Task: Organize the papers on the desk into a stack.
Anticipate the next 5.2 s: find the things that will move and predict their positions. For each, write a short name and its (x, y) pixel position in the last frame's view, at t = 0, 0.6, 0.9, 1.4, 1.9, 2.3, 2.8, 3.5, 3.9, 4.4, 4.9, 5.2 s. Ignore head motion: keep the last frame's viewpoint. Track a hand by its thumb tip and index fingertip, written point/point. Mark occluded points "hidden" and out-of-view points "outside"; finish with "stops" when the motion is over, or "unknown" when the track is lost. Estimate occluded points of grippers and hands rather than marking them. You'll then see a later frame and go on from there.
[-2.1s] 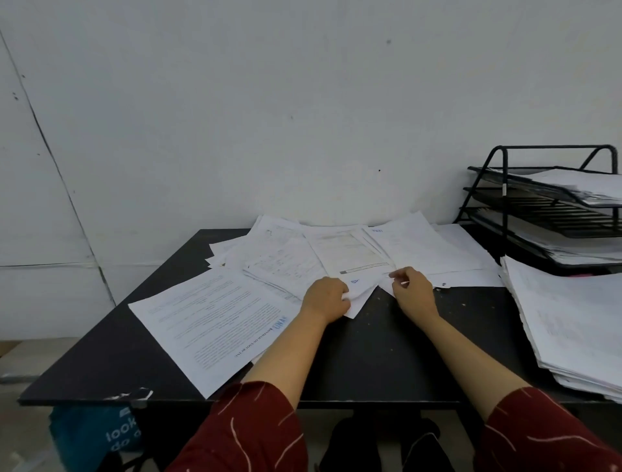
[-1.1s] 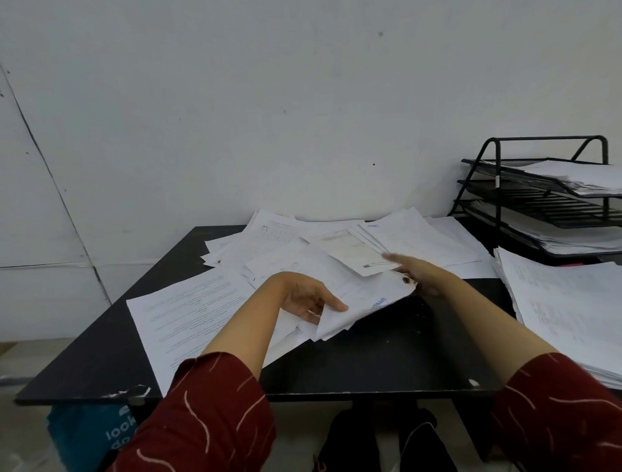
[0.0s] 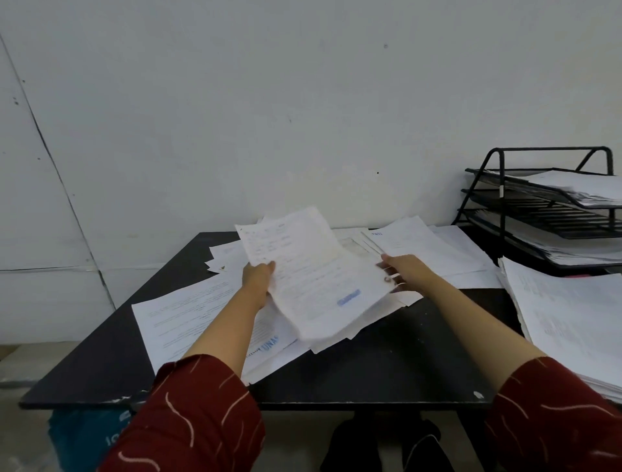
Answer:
bundle of handwritten forms with blue stamps: (313, 272) (326, 291) (340, 295) (350, 297) (349, 298) (342, 300) (337, 298) (340, 301) (338, 297) (349, 262) (362, 221) (360, 219)
left hand: (276, 265)/(269, 264) (281, 285)/(280, 279) (311, 257)/(299, 279) (325, 289)/(293, 283) (324, 288)/(292, 284) (312, 296)/(308, 282) (301, 293)/(300, 279) (297, 291)/(298, 262) (302, 258)/(294, 271) (317, 256)/(299, 237) (331, 207)/(310, 191) (325, 191)/(305, 177)
right hand: (379, 259)/(377, 269) (375, 263)/(372, 258) (352, 268)/(351, 281) (420, 269)/(413, 269) (427, 261)/(428, 256) (395, 273)/(413, 273) (400, 273)/(412, 267) (395, 254)/(395, 256) (333, 295)/(324, 286) (373, 244)/(387, 239) (397, 218)/(406, 196) (401, 207)/(414, 184)

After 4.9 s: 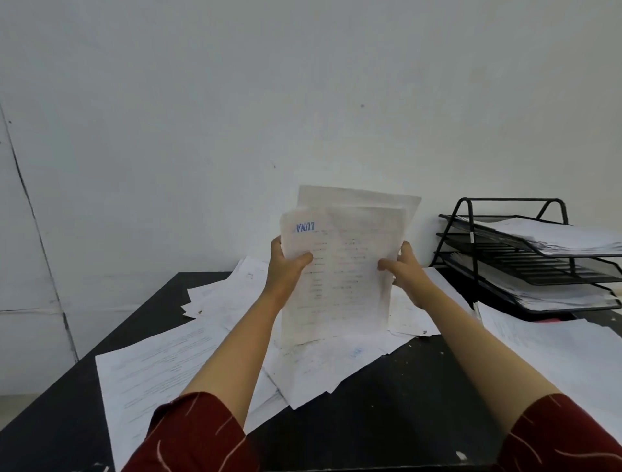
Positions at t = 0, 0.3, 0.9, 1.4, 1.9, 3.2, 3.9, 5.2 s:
bundle of handwritten forms with blue stamps: (342, 268) (341, 264) (338, 262) (340, 270) (344, 264) (360, 276) (516, 338) (490, 355)
bundle of printed documents with blue stamps: (160, 380) (160, 380) (160, 380) (160, 380) (160, 380) (160, 380) (160, 380) (186, 402)
left hand: (312, 254)/(292, 237) (306, 239)/(287, 225) (310, 224)/(306, 181) (301, 225)/(304, 198) (305, 219)/(297, 190) (321, 283)/(309, 268) (457, 324)/(451, 313) (182, 363)/(147, 350)
right hand: (376, 264)/(384, 243) (379, 254)/(391, 233) (379, 250)/(382, 229) (367, 262)/(373, 245) (372, 258)/(379, 239) (380, 284)/(393, 267) (552, 327)/(553, 316) (285, 342)/(282, 331)

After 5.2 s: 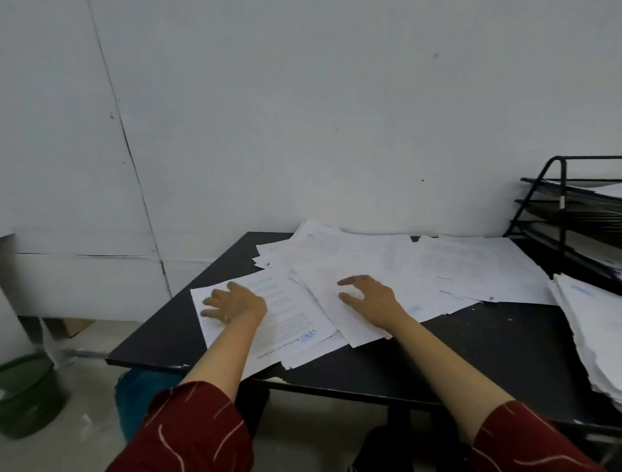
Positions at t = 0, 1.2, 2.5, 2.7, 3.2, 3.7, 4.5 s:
bundle of printed documents with blue stamps: (264, 319) (265, 315) (205, 342) (203, 339) (213, 337) (220, 340) (289, 328)
left hand: (254, 301)/(227, 288) (223, 300)/(221, 295) (187, 305)/(186, 302) (178, 307)/(175, 307) (195, 303)/(194, 306) (200, 303)/(197, 306) (266, 266)/(269, 280)
right hand: (343, 292)/(340, 283) (337, 300)/(350, 295) (331, 283)/(315, 278) (285, 298)/(296, 302) (297, 315)/(321, 285) (311, 303)/(327, 290) (282, 304)/(283, 305)

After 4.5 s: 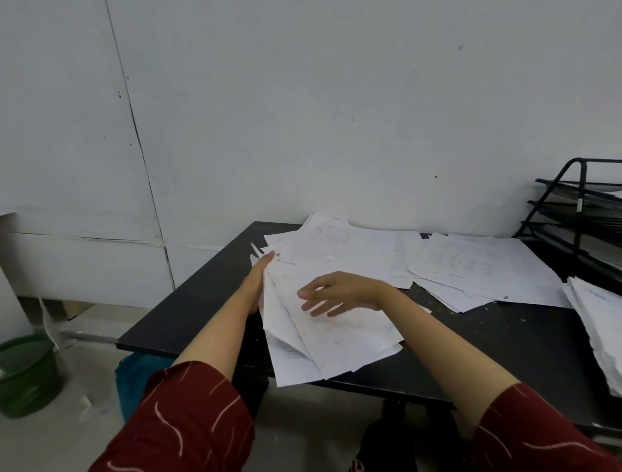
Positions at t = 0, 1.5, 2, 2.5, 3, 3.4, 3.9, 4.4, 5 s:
bundle of printed documents with blue stamps: (326, 321) (375, 322) (376, 323) (374, 315) (377, 316) (372, 315) (379, 249) (396, 220) (387, 234)
left hand: (281, 256)/(282, 270) (328, 287)/(325, 278) (330, 254)/(334, 278) (339, 287)/(320, 249) (339, 269)/(341, 278) (339, 280)/(334, 270) (355, 221)/(329, 188) (379, 185)/(343, 154) (371, 208)/(353, 193)
right hand: (300, 295)/(299, 297) (457, 276)/(463, 288) (382, 291)/(383, 296) (461, 286)/(478, 284) (421, 272)/(427, 278) (370, 283)/(366, 293) (422, 230)/(428, 235) (441, 209)/(455, 176) (430, 233)/(437, 216)

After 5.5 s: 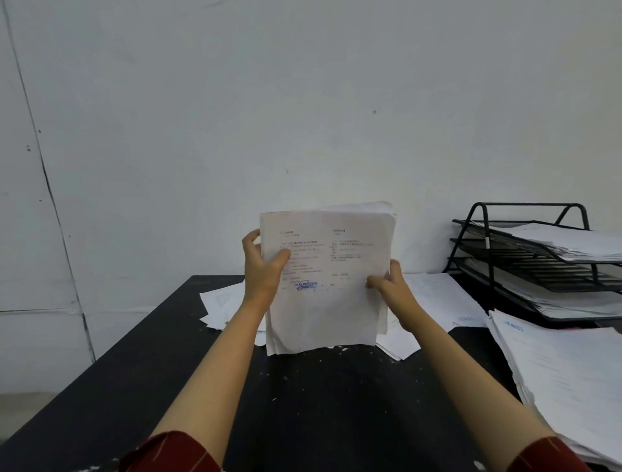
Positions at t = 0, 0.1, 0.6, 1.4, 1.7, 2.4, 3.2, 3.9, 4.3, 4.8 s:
bundle of printed documents with blue stamps: (327, 280) (326, 283) (337, 272) (455, 313) (541, 365) (572, 382) stops
bundle of white worksheets: (290, 301) (290, 301) (290, 301) (290, 301) (290, 301) (290, 301) (290, 301) (291, 295) (301, 299) (355, 306)
left hand: (285, 248)/(265, 232) (287, 272)/(272, 258) (297, 260)/(290, 246) (413, 309)/(417, 296) (486, 356)/(497, 348) (443, 334)/(448, 328) (296, 324)/(286, 317) (279, 310)/(276, 318) (297, 311)/(289, 321) (336, 311)/(330, 318)
right hand: (367, 280)/(376, 261) (363, 298)/(368, 273) (369, 284)/(374, 261) (511, 293)/(515, 284) (607, 357)/(601, 342) (573, 348)/(587, 328) (360, 328)/(360, 316) (336, 319)/(346, 322) (353, 324)/(351, 317) (392, 319)/(402, 312)

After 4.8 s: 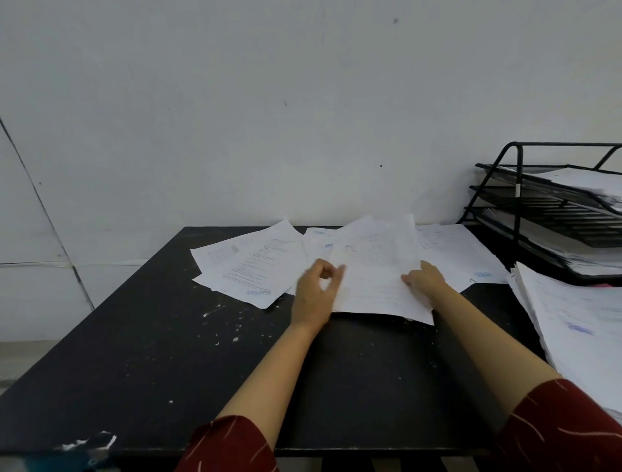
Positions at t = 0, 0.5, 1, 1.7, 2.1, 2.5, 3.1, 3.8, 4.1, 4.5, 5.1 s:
bundle of white worksheets: (374, 270) (391, 269) (379, 281) (374, 280) (378, 241) (380, 231) (389, 230) (384, 229) (386, 224) (477, 255) outside
left hand: (345, 269)/(337, 277) (277, 281)/(282, 282) (328, 250)/(331, 257) (321, 274)/(284, 279) (333, 242)/(320, 229) (334, 207)/(311, 195) (330, 184)/(304, 158) (325, 234)/(315, 220) (323, 242)/(318, 227) (383, 242)/(375, 228) (547, 336)/(534, 318)
right hand: (405, 275)/(415, 268) (426, 281)/(431, 271) (409, 284)/(416, 278) (395, 286)/(405, 274) (401, 255)/(403, 239) (407, 220)/(418, 204) (413, 209)/(424, 185) (396, 240)/(407, 221) (400, 232)/(402, 224) (484, 220)/(486, 219) outside

